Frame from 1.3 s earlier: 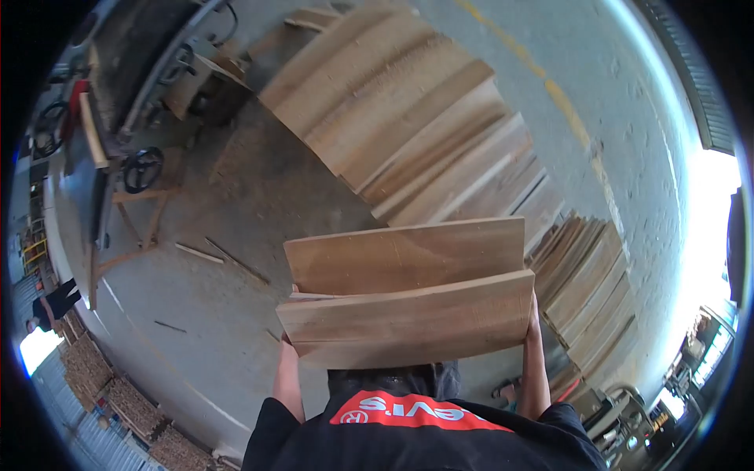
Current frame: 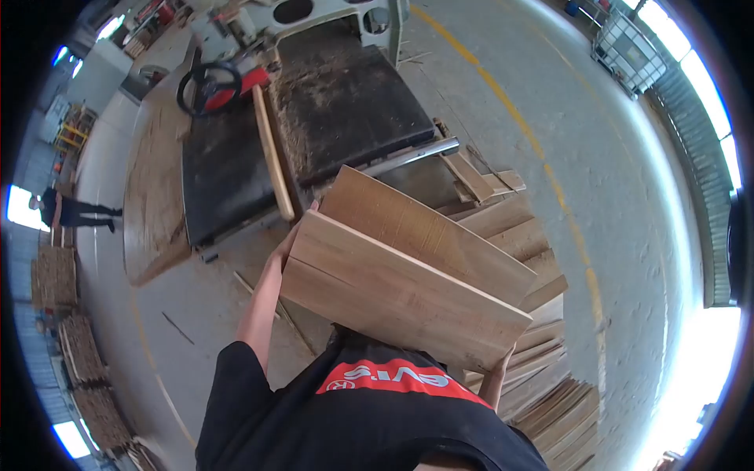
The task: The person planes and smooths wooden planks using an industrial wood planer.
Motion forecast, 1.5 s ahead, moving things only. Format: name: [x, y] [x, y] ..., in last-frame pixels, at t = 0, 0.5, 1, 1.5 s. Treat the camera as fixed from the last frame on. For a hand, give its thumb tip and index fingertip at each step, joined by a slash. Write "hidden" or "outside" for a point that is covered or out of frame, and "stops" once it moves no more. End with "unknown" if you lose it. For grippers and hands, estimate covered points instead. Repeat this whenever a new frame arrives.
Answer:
stack of wooden planks: [408, 273] [390, 167] [375, 164] [354, 119]
left hand: [315, 205]/[332, 216] [347, 90]/[347, 106] [295, 33]/[292, 40] [225, 231]/[216, 229]

